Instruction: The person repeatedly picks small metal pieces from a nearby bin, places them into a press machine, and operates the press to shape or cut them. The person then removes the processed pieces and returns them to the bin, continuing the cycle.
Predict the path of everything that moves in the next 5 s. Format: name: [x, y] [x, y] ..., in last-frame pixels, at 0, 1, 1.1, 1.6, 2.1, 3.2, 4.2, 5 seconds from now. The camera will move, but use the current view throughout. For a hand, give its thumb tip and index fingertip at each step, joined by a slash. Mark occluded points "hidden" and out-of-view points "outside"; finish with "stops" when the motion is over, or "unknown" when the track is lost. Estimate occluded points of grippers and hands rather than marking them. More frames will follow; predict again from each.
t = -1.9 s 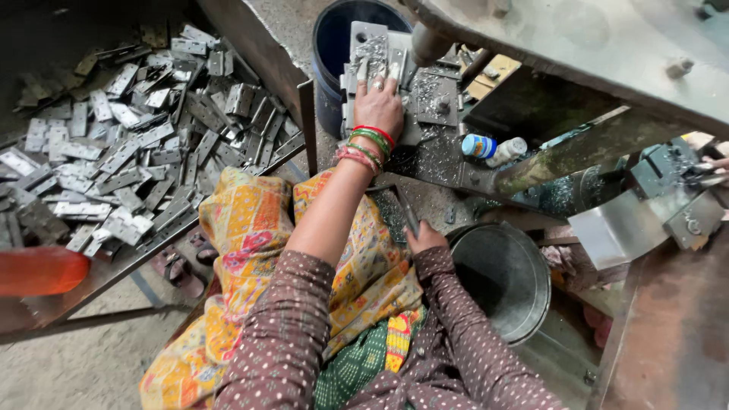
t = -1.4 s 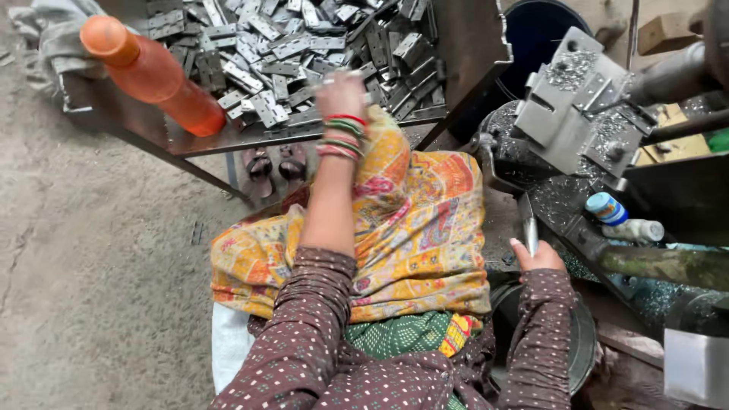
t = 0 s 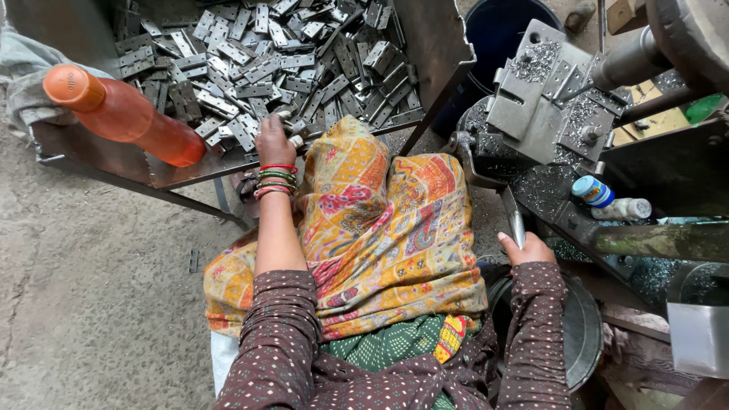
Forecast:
metal press lever: [515, 221] [497, 216] [498, 213] [498, 221] stops
steel hinge: [285, 123] [530, 121] [528, 125] [537, 108] [536, 104] [548, 83] [553, 116] [539, 112]
left hand: [285, 133]/[278, 110] [507, 147]/[504, 117] [512, 153]/[510, 131] [523, 136]/[520, 132] [523, 133]/[519, 127] [525, 117]/[519, 118] [531, 134]/[534, 127] [517, 137]/[515, 131]
right hand: [501, 235]/[514, 250] [480, 232]/[501, 242] [482, 229]/[504, 239] [483, 235]/[502, 247] [483, 236]/[498, 248] [481, 235]/[498, 245] [478, 230]/[497, 237] [479, 235]/[499, 246]

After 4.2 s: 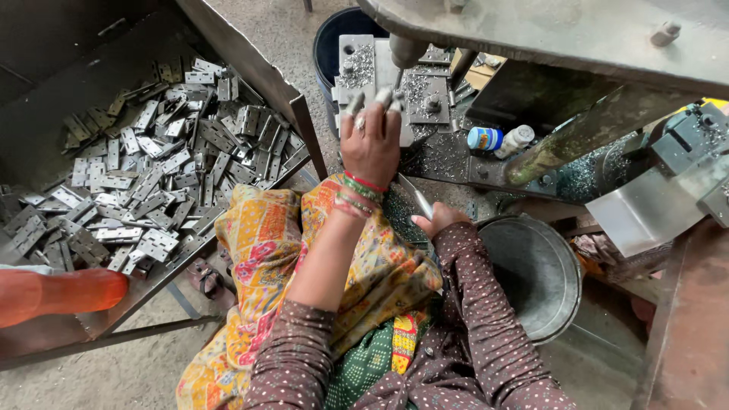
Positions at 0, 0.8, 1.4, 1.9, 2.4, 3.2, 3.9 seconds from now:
metal press lever: [420, 202] [425, 202] [424, 207] [425, 204] [444, 197] [444, 198] [421, 196]
steel hinge: [385, 105] [389, 102] [389, 85] [387, 70] stops
steel hinge: hidden hidden hidden hidden hidden [210, 180] [362, 115]
left hand: [392, 123]/[391, 116] [394, 127]/[390, 122] [395, 111]/[394, 111] [390, 108]/[391, 114] [328, 125]/[318, 113] [208, 189]/[207, 172] [364, 128]/[369, 117]
right hand: [413, 218]/[435, 215] [417, 222]/[442, 221] [422, 226]/[441, 225] [420, 223]/[440, 223] [438, 213]/[451, 219] [453, 193]/[455, 192] [431, 204]/[435, 197]

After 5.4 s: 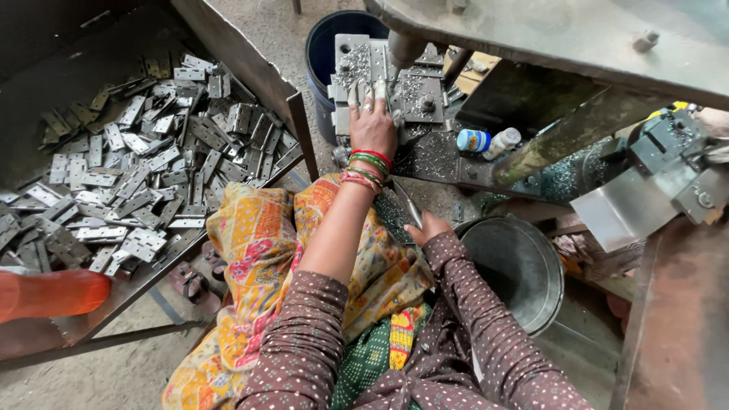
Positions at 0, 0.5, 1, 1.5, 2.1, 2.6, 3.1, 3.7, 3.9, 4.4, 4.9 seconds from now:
steel hinge: [380, 93] [380, 93] [381, 80] [380, 61] [398, 134] [389, 109] [386, 108] [383, 96] [384, 94] [382, 82] [381, 76]
left hand: [388, 118]/[385, 115] [386, 121]/[384, 118] [386, 109]/[383, 110] [382, 105]/[381, 104] [396, 153]/[396, 141] [382, 117]/[375, 104] [388, 135]/[387, 127] [387, 121]/[384, 118] [387, 118]/[385, 113] [389, 106]/[387, 109] [389, 109]/[386, 112]
right hand: [405, 226]/[425, 222] [406, 228]/[420, 227] [407, 228]/[421, 225] [405, 228]/[421, 224] [406, 216]/[429, 212] [406, 217]/[427, 214] [405, 216]/[432, 209] [409, 220]/[430, 215] [409, 227]/[423, 226] [411, 223]/[431, 223] [412, 221]/[432, 218]

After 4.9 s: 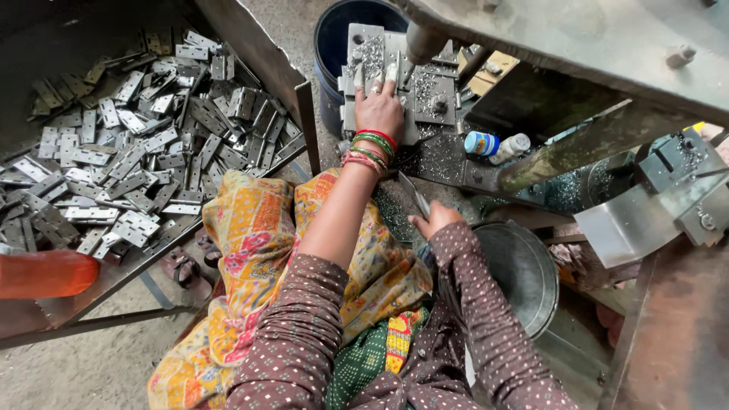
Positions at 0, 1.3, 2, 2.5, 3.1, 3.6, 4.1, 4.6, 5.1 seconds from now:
metal press lever: [418, 200] [448, 196] [427, 203] [415, 196] [416, 202] [416, 200] [410, 210] stops
steel hinge: hidden [167, 141] [314, 85] [392, 115] [393, 92] [392, 91] [390, 88] [390, 77] [392, 63]
left hand: [397, 105]/[393, 107] [184, 147]/[188, 142] [322, 93]/[305, 74] [394, 142]/[386, 127] [397, 119]/[392, 113] [398, 117]/[391, 112] [396, 120]/[392, 123] [392, 112]/[389, 117] [390, 100]/[389, 102]
right hand: [412, 220]/[432, 218] [440, 216]/[460, 222] [419, 217]/[440, 215] [405, 217]/[430, 213] [409, 220]/[432, 219] [410, 217]/[429, 217] [404, 224]/[422, 221] [402, 226]/[418, 224] [402, 231]/[416, 228]

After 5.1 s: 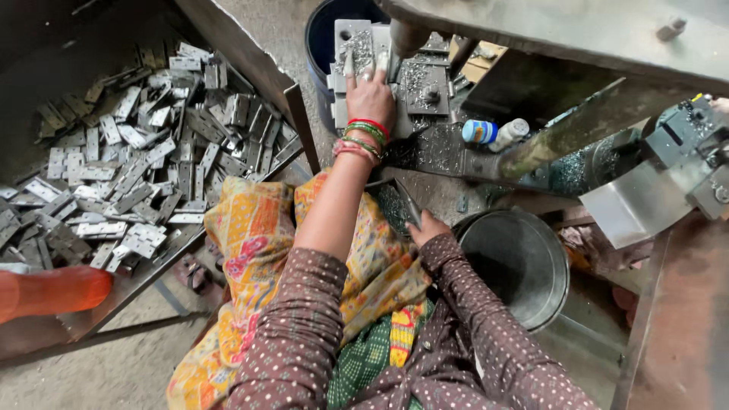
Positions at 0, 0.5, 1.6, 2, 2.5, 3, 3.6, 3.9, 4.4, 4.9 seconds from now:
metal press lever: [411, 208] [417, 193] [417, 191] [412, 206] [414, 205] [413, 208] [415, 208] [438, 180] [443, 180] [428, 188]
steel hinge: [383, 59] [404, 125] [386, 90] [384, 83] [384, 75] [382, 68] [384, 59] [384, 52] stops
steel hinge: hidden hidden hidden hidden hidden hidden hidden hidden [152, 211] [264, 89]
left hand: [384, 96]/[383, 98] [394, 138]/[393, 127] [390, 120]/[388, 115] [388, 113]/[386, 107] [389, 111]/[386, 107] [388, 108]/[386, 108] [392, 107]/[388, 116] [260, 140]/[255, 126] [151, 213]/[150, 211] [231, 83]/[216, 69]
right hand: [406, 226]/[420, 222] [407, 208]/[429, 206] [411, 209]/[433, 207] [409, 225]/[424, 221] [408, 221]/[425, 219] [407, 224]/[420, 221] [410, 220]/[425, 214] [433, 200]/[456, 201] [438, 202]/[461, 205] [423, 206]/[443, 205]

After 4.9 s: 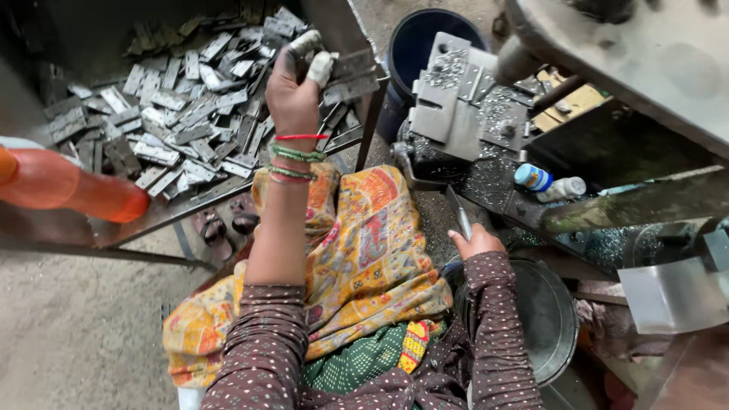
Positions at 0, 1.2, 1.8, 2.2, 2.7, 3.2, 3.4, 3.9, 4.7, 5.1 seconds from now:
metal press lever: [461, 218] [452, 216] [454, 210] [449, 220] [451, 217] [450, 217] [441, 231] [454, 215] [450, 214] [448, 219]
steel hinge: [351, 75] [405, 94] [451, 132] [456, 107] [459, 96] [462, 85] [468, 71] [458, 143] [455, 125] [458, 109]
left hand: [324, 60]/[315, 43] [388, 85]/[383, 78] [446, 164]/[444, 152] [451, 131]/[449, 127] [457, 116]/[453, 114] [453, 117]/[450, 120] [453, 116]/[449, 119] [442, 166]/[448, 149] [445, 152]/[444, 140] [452, 136]/[449, 135]
right hand: [451, 233]/[471, 238] [444, 231]/[463, 235] [441, 229]/[467, 229] [438, 236]/[457, 243] [441, 236]/[459, 241] [439, 237]/[460, 243] [433, 243]/[447, 246] [440, 226]/[463, 231] [437, 229]/[460, 234] [438, 236]/[456, 241]

